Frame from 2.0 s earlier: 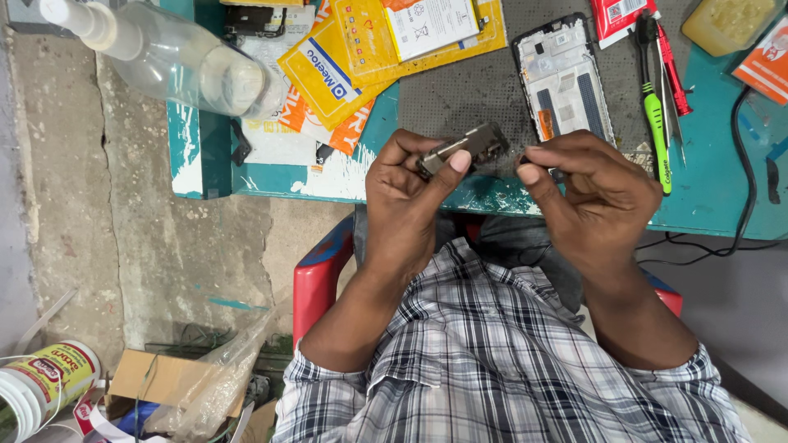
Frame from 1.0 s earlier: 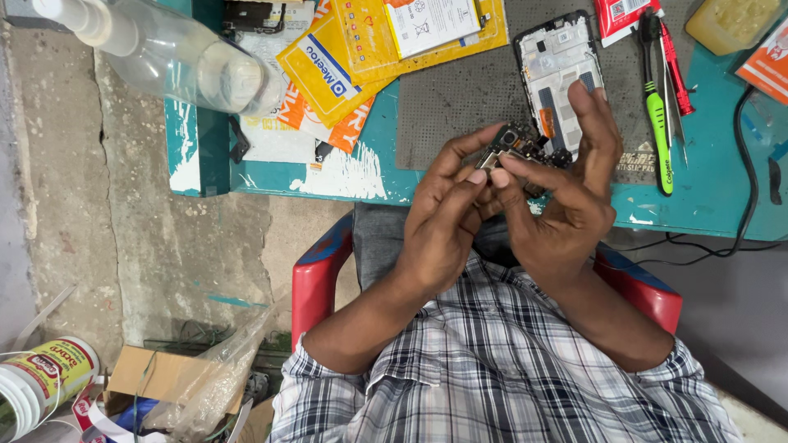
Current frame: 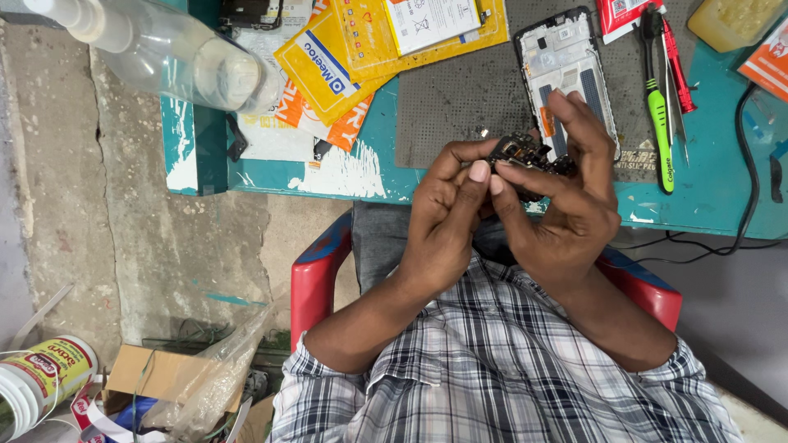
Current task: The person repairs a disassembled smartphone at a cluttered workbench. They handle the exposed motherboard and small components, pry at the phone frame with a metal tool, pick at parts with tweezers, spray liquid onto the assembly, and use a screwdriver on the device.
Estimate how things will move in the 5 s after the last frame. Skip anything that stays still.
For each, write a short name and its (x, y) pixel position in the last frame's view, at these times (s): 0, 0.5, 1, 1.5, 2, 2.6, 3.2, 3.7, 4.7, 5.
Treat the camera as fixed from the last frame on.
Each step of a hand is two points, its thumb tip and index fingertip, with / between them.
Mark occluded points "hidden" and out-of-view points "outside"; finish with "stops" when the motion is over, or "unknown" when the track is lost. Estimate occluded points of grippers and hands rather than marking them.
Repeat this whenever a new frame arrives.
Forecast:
phone motherboard with silver shield: (527, 158) (527, 157) (562, 140) (508, 125) (509, 120) (513, 121) (524, 128) (531, 128) (525, 130) (521, 138)
tiny black camera module: hidden hidden (526, 149) (469, 136) (469, 138) hidden hidden hidden hidden hidden
left hand: (478, 168)/(500, 153) (473, 168)/(489, 149) (505, 140)/(531, 119) (451, 126)/(478, 102) (452, 139)/(473, 118) (455, 143)/(474, 126) (462, 148)/(484, 125) (466, 150)/(493, 125) (462, 155)/(485, 134) (469, 155)/(484, 137)
right hand: (493, 179)/(500, 168) (492, 182)/(508, 165) (560, 152)/(581, 108) (475, 155)/(483, 124) (471, 151)/(481, 137) (476, 154)/(483, 139) (486, 161)/(495, 149) (494, 163)/(503, 150) (490, 163)/(498, 151) (483, 164)/(490, 155)

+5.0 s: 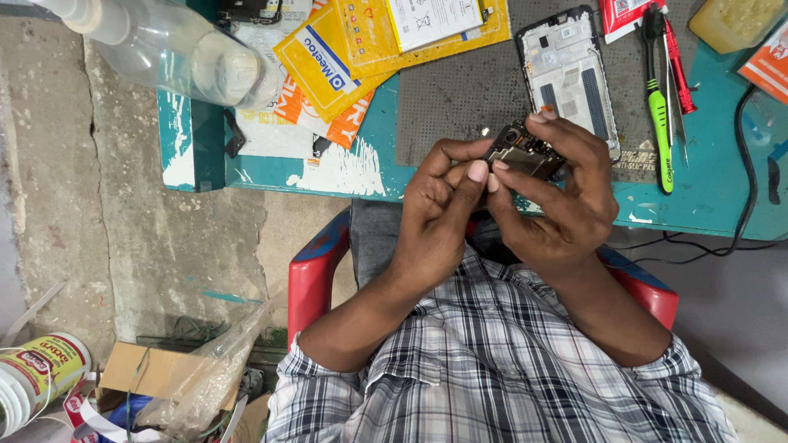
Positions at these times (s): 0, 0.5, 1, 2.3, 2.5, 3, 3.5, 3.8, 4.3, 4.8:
phone motherboard with silver shield: (526, 153) (521, 161) (533, 147) (545, 155) (555, 144) (566, 142) (561, 152) (549, 138) (458, 110) (462, 115)
left hand: (479, 167)/(492, 151) (466, 162)/(477, 144) (477, 160)/(489, 141) (481, 178)/(498, 151) (485, 175)/(503, 143) (501, 177)/(509, 141) (496, 170)/(502, 142) (491, 161)/(502, 131) (421, 138)/(421, 118) (425, 140)/(425, 119)
right hand: (491, 175)/(499, 169) (503, 176)/(570, 137) (490, 171)/(503, 157) (500, 186)/(512, 172) (511, 181)/(523, 162) (516, 181)/(531, 160) (514, 186)/(531, 164) (524, 170)/(531, 141) (577, 110)/(586, 90) (504, 138)/(511, 129)

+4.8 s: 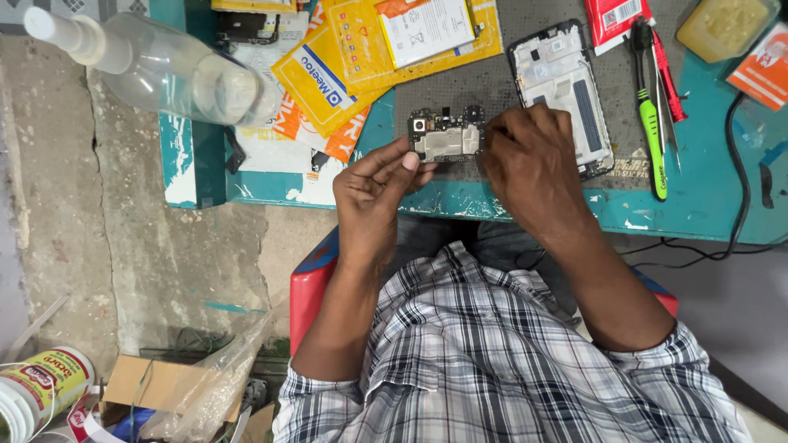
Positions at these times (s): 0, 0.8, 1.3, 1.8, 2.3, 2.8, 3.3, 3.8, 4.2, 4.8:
phone motherboard with silver shield: (446, 137) (441, 136) (454, 151) (465, 147) (509, 163) (517, 175) (518, 179) (518, 178) (520, 179) (492, 164)
tiny black camera module: hidden hidden hidden (558, 138) (480, 187) (479, 196) (481, 201) (482, 199) (482, 197) (461, 174)
left hand: (413, 159)/(413, 140) (426, 170)/(413, 130) (428, 167)/(425, 146) (436, 161)/(439, 138) (463, 181)/(480, 143) (466, 190)/(486, 150) (475, 197)/(488, 152) (474, 199)/(488, 154) (472, 196)/(485, 154) (450, 170)/(429, 114)
right hand: (485, 156)/(490, 148) (542, 133)/(546, 120) (553, 158)/(560, 140) (564, 143)/(571, 128) (491, 192)/(492, 175) (490, 208)/(491, 187) (492, 216)/(490, 194) (488, 215)/(487, 196) (486, 210)/(491, 190) (526, 169)/(538, 142)

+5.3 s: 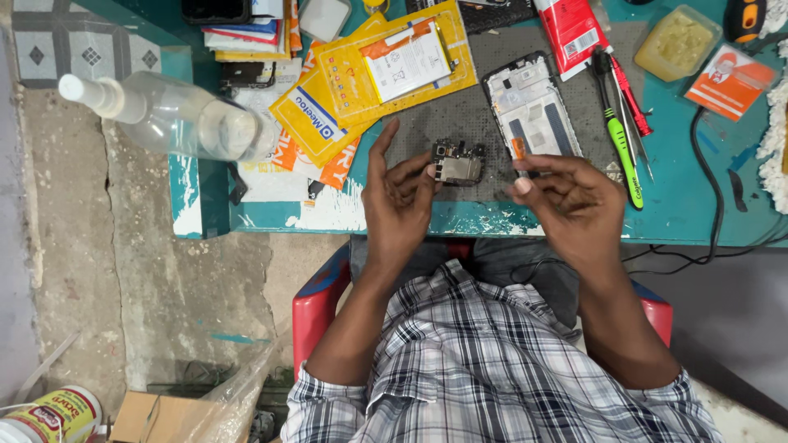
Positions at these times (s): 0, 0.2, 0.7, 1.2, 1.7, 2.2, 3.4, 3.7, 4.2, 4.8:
phone motherboard with silver shield: (457, 164) (455, 164) (451, 156) (451, 156) (451, 156) (451, 156) (451, 156) (451, 156) (441, 141) (427, 143)
tiny black camera module: (437, 174) (435, 169) (428, 158) hidden hidden hidden hidden hidden hidden hidden
left hand: (430, 169)/(393, 122) (428, 165)/(388, 122) (423, 179)/(398, 148) (448, 194)/(428, 161) (452, 198)/(433, 166) (393, 230)/(366, 205) (431, 210)/(420, 188) (434, 191)/(424, 170) (436, 163)/(429, 125) (424, 161)/(422, 127)
right hand: (523, 183)/(530, 158) (567, 181)/(580, 158) (551, 196)/(601, 151) (512, 214)/(594, 146) (549, 205)/(587, 173) (621, 204)/(673, 177) (575, 196)/(601, 167) (564, 192)/(589, 164) (551, 175)/(570, 163) (557, 170)/(572, 168)

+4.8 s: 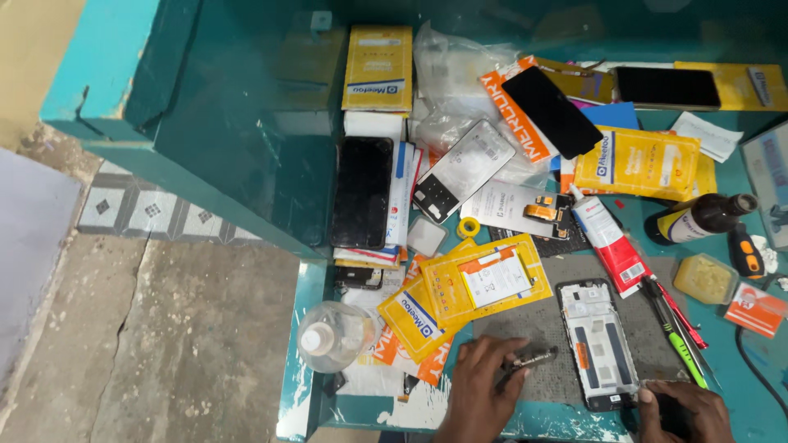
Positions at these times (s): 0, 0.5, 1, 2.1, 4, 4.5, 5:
left hand: (525, 376)/(523, 344) (531, 384)/(530, 373) (530, 384)/(530, 362) (530, 390)/(531, 360) (520, 381)/(513, 356) stops
right hand: (641, 382)/(658, 384) (640, 382)/(653, 387) (641, 382)/(653, 388) (642, 394)/(653, 400) unknown

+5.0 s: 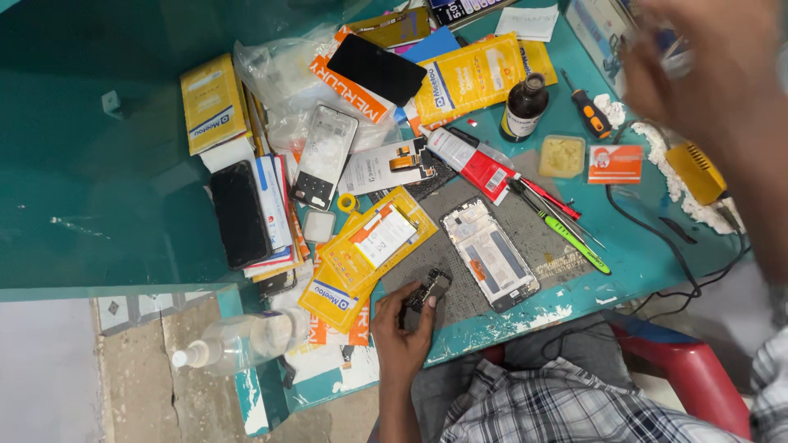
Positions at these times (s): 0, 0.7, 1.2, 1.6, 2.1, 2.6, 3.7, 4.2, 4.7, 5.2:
phone motherboard with silver shield: (427, 290) (428, 288) (480, 299) (445, 294) (429, 292) hidden hidden hidden hidden hidden
disassembled phone frame: (490, 253) (490, 253) (490, 253) (490, 253) (493, 251) (462, 298) (437, 309) (452, 284) (452, 284) (397, 310)
left hand: (431, 301)/(418, 286) (426, 300)/(404, 278) (464, 311)/(448, 286) (434, 314)/(404, 278) (437, 314)/(407, 288) (495, 320)/(469, 254) (466, 297)/(442, 267) (467, 284)/(450, 257) (469, 288)/(451, 256) (374, 315)/(401, 267)
right hand: (629, 61)/(647, 28) (548, 272)/(573, 262) (523, 300)/(509, 272) (547, 269)/(545, 243) (504, 307)/(529, 248) (516, 358)/(544, 287) (499, 303)/(498, 278) (495, 289)/(497, 270) (493, 283)/(499, 272) (541, 307)/(537, 285)

